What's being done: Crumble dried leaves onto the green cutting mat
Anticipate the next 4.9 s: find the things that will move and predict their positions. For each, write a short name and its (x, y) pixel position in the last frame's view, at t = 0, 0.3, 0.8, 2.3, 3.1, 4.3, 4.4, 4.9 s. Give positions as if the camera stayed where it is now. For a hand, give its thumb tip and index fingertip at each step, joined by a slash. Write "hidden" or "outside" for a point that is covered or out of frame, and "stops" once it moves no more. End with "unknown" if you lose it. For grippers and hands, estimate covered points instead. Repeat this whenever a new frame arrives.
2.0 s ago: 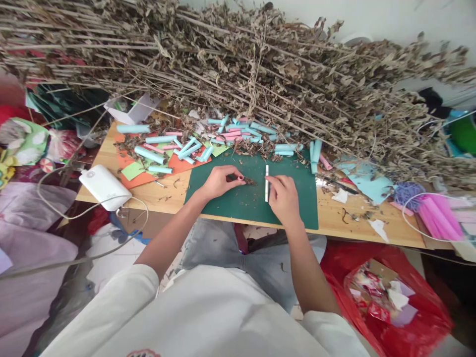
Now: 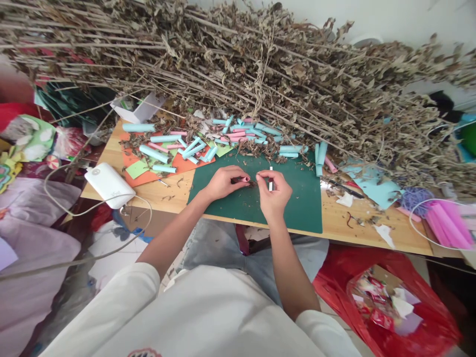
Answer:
right hand: (260, 176)/(259, 177) (259, 178)/(259, 178) (247, 182)/(245, 181) (260, 177)/(257, 178) (257, 177)/(256, 178) (250, 179)/(246, 175) (252, 178)/(247, 175) (258, 176)/(253, 175)

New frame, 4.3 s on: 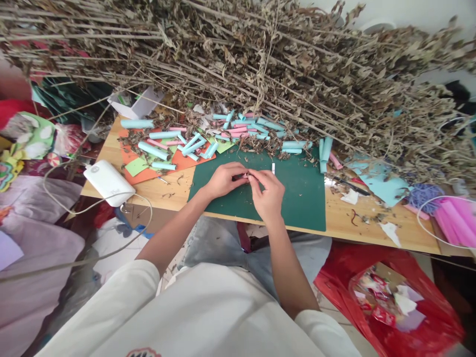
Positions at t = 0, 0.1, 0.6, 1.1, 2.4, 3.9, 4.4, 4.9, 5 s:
right hand: (252, 176)/(247, 172) (254, 175)/(249, 172) (259, 173)/(255, 172) (247, 179)/(247, 177) (252, 187)/(251, 174) (260, 176)/(256, 177) (251, 178)/(247, 177) (252, 179)/(254, 172) (250, 180)/(251, 176)

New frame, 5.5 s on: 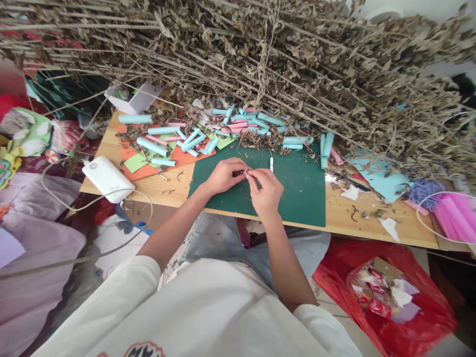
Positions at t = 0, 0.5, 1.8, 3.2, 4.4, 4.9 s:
white pen: (271, 168) (271, 168) (271, 168) (263, 165) (260, 166) (286, 163)
right hand: (251, 175)/(246, 173) (252, 175)/(247, 172) (258, 174)/(258, 174) (263, 168)/(262, 169) (259, 167)/(255, 170) (281, 163)/(276, 167)

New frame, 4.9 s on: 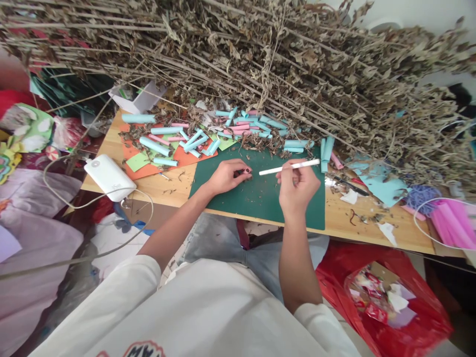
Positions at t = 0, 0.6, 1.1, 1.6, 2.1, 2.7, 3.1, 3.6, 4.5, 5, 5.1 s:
white pen: (289, 167) (273, 170) stops
right hand: (283, 166)/(278, 169) (261, 178)/(262, 176) (255, 175)/(252, 177) (258, 174)/(255, 175) (263, 176)/(256, 170) (255, 169)/(251, 169) (251, 173)/(249, 164) (248, 175)/(248, 171) (254, 181)/(253, 182) (261, 173)/(257, 174) (262, 173)/(259, 173)

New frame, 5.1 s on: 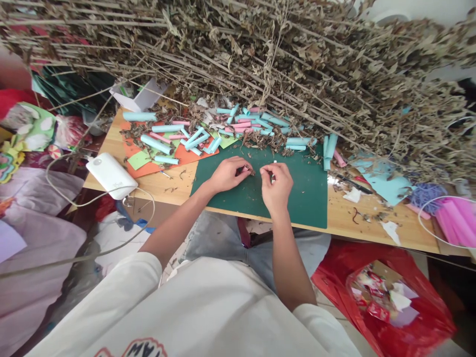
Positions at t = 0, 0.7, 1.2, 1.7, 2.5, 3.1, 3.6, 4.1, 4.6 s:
white pen: (273, 177) (273, 177) (273, 177) (273, 177) (273, 177) (273, 177) (273, 177) (273, 179) (278, 168)
right hand: (263, 170)/(260, 171) (255, 172)/(253, 173) (263, 169)/(259, 170) (254, 173)/(249, 171) (255, 170)/(246, 172) (244, 174)/(246, 171) (250, 168)/(252, 167) (271, 175)/(276, 179) (269, 167)/(268, 167)

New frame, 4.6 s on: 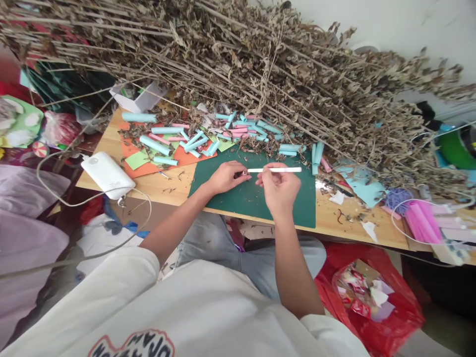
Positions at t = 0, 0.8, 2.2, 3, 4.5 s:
white pen: (274, 171) (257, 165) (258, 164) stops
right hand: (266, 170)/(265, 170) (251, 168)/(249, 169) stops

